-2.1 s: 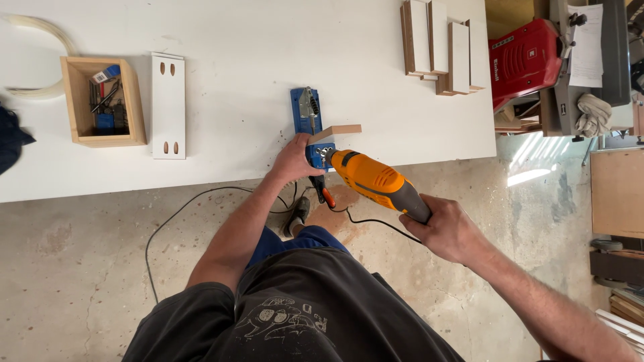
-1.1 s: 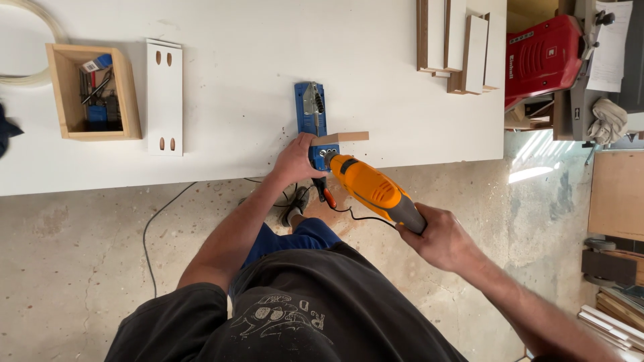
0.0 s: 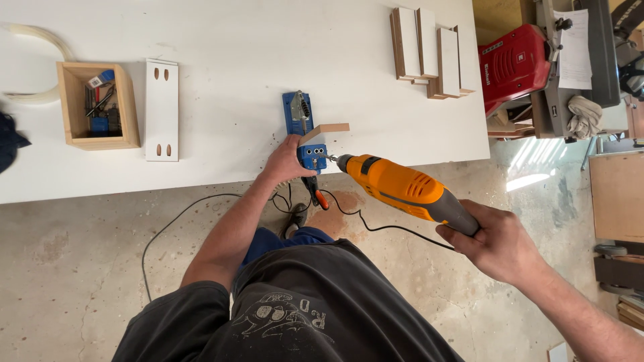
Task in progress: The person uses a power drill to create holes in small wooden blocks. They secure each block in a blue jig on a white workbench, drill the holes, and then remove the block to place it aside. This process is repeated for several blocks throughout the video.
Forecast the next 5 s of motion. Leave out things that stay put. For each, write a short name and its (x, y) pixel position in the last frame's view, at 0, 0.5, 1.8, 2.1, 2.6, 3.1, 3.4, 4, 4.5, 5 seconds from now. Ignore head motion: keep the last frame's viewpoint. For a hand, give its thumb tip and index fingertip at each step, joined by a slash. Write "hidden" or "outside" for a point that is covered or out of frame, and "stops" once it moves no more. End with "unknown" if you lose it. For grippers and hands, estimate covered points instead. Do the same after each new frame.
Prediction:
orange power drill: (404, 188) (398, 182) (374, 174) (371, 176) (365, 176) (366, 170) (402, 180) (430, 135) (393, 93) (387, 87)
left hand: (317, 174)/(303, 141) (316, 174)/(303, 140) (316, 172)/(302, 139) (316, 172)/(303, 140) (316, 170)/(302, 139) (316, 171)/(302, 139) (315, 173)/(301, 140) (314, 175)/(296, 141) (295, 163)/(289, 138) (301, 117)/(303, 101)
right hand: (446, 232)/(446, 223) (438, 224)/(440, 219) (408, 212)/(411, 196) (407, 216)/(408, 197) (402, 216)/(401, 196) (402, 205)/(401, 190) (448, 219)/(443, 194) (440, 166)/(432, 162) (401, 117)/(394, 112) (395, 109)/(385, 108)

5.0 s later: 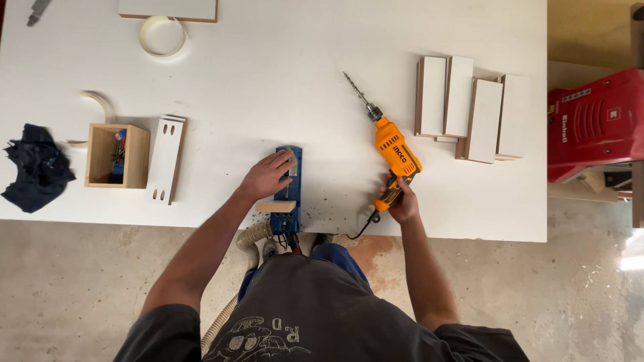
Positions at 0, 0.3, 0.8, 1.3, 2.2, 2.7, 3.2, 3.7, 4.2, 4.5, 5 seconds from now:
white laminated wooden board: (277, 206) (277, 206) (274, 209) (240, 167) (197, 197) (249, 187) (278, 203) (284, 200) (283, 194) (283, 195) (280, 198)
blue jig's metal clamp lever: (287, 165) (286, 165) (283, 153) stops
left hand: (289, 177)/(294, 161) (298, 170)/(294, 161) (292, 142)/(291, 146) (208, 205)/(212, 199) (208, 207)/(205, 196) (258, 196)/(258, 185) (278, 206)/(281, 194) (273, 216)/(270, 197) (276, 224)/(271, 195) (276, 237)/(270, 197) (275, 239)/(272, 198)
right hand: (399, 177)/(389, 174) (369, 184)/(389, 177) (275, 213)/(274, 202) (259, 170)/(263, 166) (313, 201)/(313, 200) (315, 203)/(313, 202) (303, 204)/(293, 193) (289, 211)/(291, 201) (289, 210)/(294, 208) (290, 209)/(294, 207) (298, 183)/(293, 171)

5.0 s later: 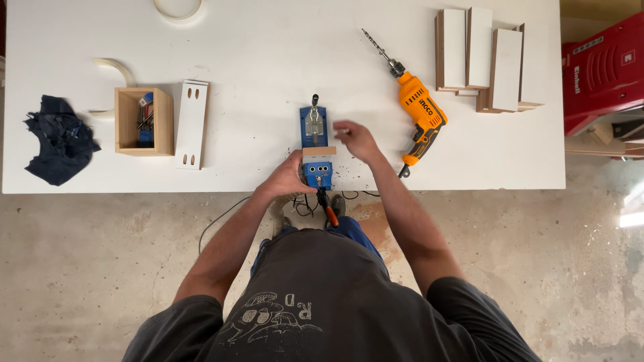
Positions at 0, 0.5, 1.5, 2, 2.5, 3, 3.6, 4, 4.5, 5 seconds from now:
orange power drill: (421, 105) (421, 105) (421, 105) (421, 105) (421, 105) (421, 105) (428, 109) (481, 211) (389, 285) (354, 254)
blue jig's metal clamp lever: (315, 105) (315, 105) (315, 105) (315, 105) (313, 120) (316, 125) stops
right hand: (337, 136)/(331, 125) (314, 102)/(324, 86) (333, 160)/(328, 149) (319, 117)/(328, 114) (306, 129)/(301, 127) (427, 132)/(445, 142) (433, 133)/(421, 133) (473, 255)/(479, 249) (407, 341)/(422, 338) (379, 310)/(396, 291)

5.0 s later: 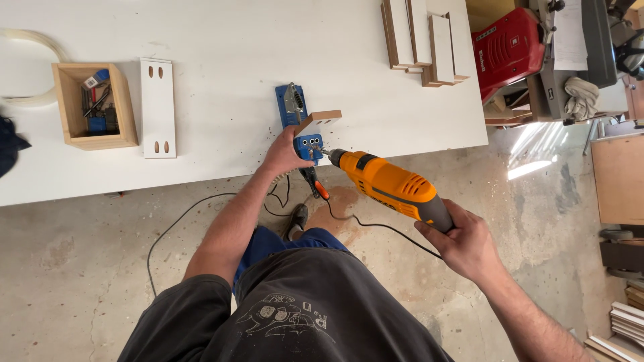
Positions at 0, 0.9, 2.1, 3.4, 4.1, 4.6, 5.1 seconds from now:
orange power drill: (392, 187) (370, 170) (364, 161) (351, 151) (361, 153) (389, 163) (393, 160)
right hand: (421, 230)/(430, 212) (403, 212)/(408, 187) (393, 198)/(403, 178) (384, 192)/(387, 174) (398, 191)/(397, 170) (431, 204)/(432, 175) (434, 202)/(437, 175)

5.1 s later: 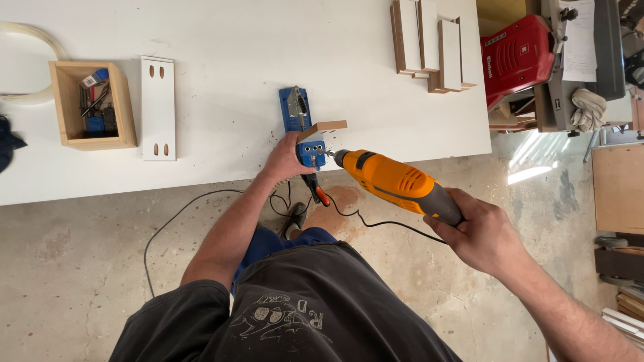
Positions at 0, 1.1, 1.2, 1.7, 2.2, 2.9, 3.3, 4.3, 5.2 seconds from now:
orange power drill: (394, 183) (377, 175) (373, 173) (367, 177) (364, 172) (424, 186) (462, 159) (383, 68) (382, 70)
left hand: (315, 171)/(302, 138) (317, 169)/(303, 135) (316, 168)/(303, 135) (316, 168)/(303, 136) (317, 169)/(303, 135) (316, 170)/(301, 133) (316, 172)/(301, 137) (318, 171)/(303, 134) (309, 143)/(307, 131)
right hand: (434, 226)/(439, 198) (407, 212)/(412, 187) (404, 210)/(409, 187) (401, 214)/(405, 190) (395, 206)/(400, 186) (473, 227)/(476, 203) (474, 192)/(472, 187) (395, 87)/(387, 85) (286, 105)/(294, 101)

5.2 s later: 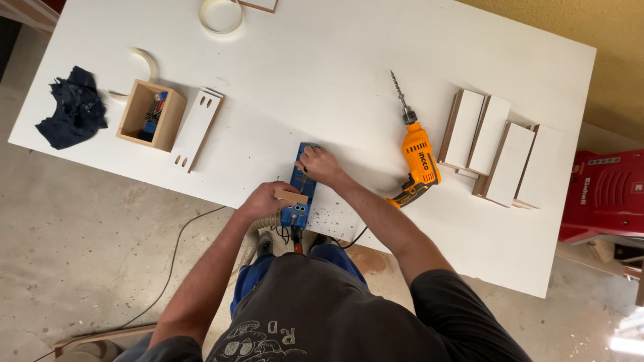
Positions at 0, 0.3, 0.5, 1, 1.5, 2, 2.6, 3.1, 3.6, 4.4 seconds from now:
white laminated wooden board: (291, 197) (283, 186) (240, 156) (224, 197) (188, 116) (196, 126) stops
white laminated wooden board: (489, 135) (489, 135) (489, 135) (489, 135) (489, 135) (489, 135) (499, 139) (527, 140) (380, 178) (289, 195)
left hand: (293, 204)/(297, 193) (288, 202)/(288, 193) (252, 164)/(252, 160) (230, 185)/(245, 196) (207, 137)/(176, 112) (211, 140)/(187, 118) (331, 206)/(331, 197) (355, 201)/(356, 192) (323, 179)/(321, 162) (280, 221)/(278, 244)
right hand: (297, 162)/(307, 160) (300, 140)/(312, 139) (317, 157)/(303, 170) (243, 218)/(250, 201) (243, 261)/(247, 249) (354, 245)/(356, 245) (487, 171)/(492, 154) (547, 161)/(559, 155) (437, 183)/(432, 175) (280, 204)/(289, 189)

